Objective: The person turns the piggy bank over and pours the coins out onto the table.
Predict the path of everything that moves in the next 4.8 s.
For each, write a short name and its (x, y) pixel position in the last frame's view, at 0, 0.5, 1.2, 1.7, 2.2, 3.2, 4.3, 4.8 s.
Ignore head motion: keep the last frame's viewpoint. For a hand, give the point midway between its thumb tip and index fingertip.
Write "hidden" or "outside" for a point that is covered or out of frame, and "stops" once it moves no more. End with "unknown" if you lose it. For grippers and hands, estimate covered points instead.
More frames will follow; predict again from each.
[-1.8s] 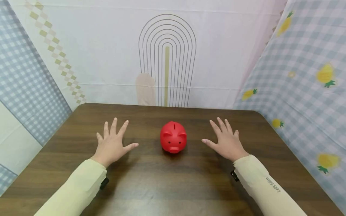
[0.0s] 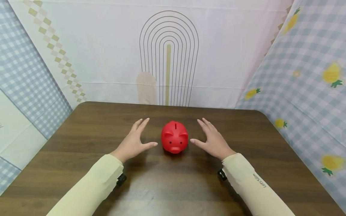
left hand: (154, 130) (161, 131) (168, 133) (170, 133) (173, 134) (173, 135) (173, 134) (174, 132)
right hand: (195, 130) (191, 130) (186, 133) (183, 133) (182, 135) (182, 135) (180, 134) (181, 131)

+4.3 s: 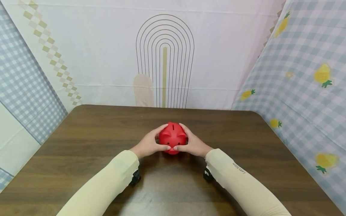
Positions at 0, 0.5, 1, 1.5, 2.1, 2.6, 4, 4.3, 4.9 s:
red piggy bank: (172, 138) (174, 137) (172, 138) (173, 137) (175, 135) (177, 135) (182, 134) (181, 135) (180, 138)
left hand: (171, 135) (171, 133) (170, 133) (170, 132) (171, 130) (172, 131) (171, 137) (173, 138) (176, 141)
right hand: (177, 135) (178, 132) (177, 133) (178, 133) (180, 130) (183, 128) (187, 127) (186, 128) (185, 132)

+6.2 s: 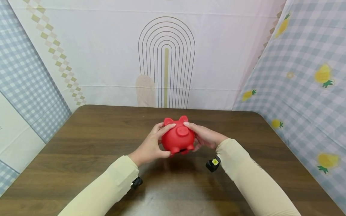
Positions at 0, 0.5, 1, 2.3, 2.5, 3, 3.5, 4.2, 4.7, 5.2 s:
red piggy bank: (178, 136) (175, 134) (172, 131) (167, 127) stops
round black plug: (182, 151) (180, 147) (177, 142) (173, 135) (173, 134) (173, 132) (174, 131) stops
left hand: (175, 139) (172, 134) (168, 130) (163, 125) (163, 125) (163, 124) (164, 123) stops
right hand: (183, 128) (185, 123) (188, 119) (187, 126) (187, 127) (183, 130) (180, 132) stops

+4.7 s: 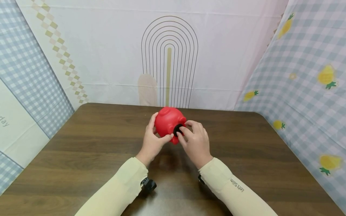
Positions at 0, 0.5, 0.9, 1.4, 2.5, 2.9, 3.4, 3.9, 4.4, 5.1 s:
round black plug: (178, 130) (178, 131) (177, 133) (178, 134) (179, 134) (178, 134) (178, 134) (183, 135) (191, 134) (200, 132)
right hand: (180, 130) (180, 131) (178, 132) (178, 135) (180, 133) (180, 133) (182, 133) (185, 134) (194, 133) (201, 133)

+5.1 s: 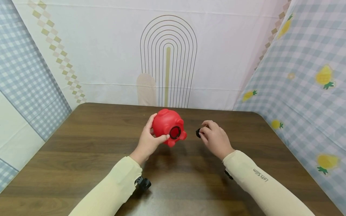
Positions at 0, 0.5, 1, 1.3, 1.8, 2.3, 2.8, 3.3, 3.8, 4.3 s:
round black plug: (199, 133) (205, 134) (209, 136) (211, 138) (213, 141) (215, 142) (217, 143) stops
right hand: (201, 133) (207, 134) (212, 136) (213, 137) (216, 140) (218, 141) (220, 142) (220, 143) (219, 141) (215, 134)

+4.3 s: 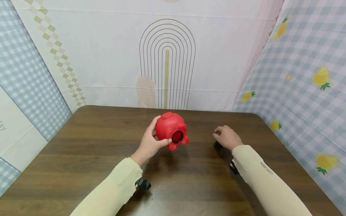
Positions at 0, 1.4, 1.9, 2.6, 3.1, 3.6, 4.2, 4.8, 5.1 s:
red piggy bank: (171, 130) (174, 132) (176, 133) (179, 135) (180, 136) (181, 138) stops
left hand: (167, 127) (171, 130) (173, 133) (177, 137) (178, 139) (179, 142) (179, 143) (177, 139) (177, 139)
right hand: (215, 135) (192, 126) (189, 123) (187, 124) (186, 128) (186, 132) (187, 131) (188, 131) (189, 131)

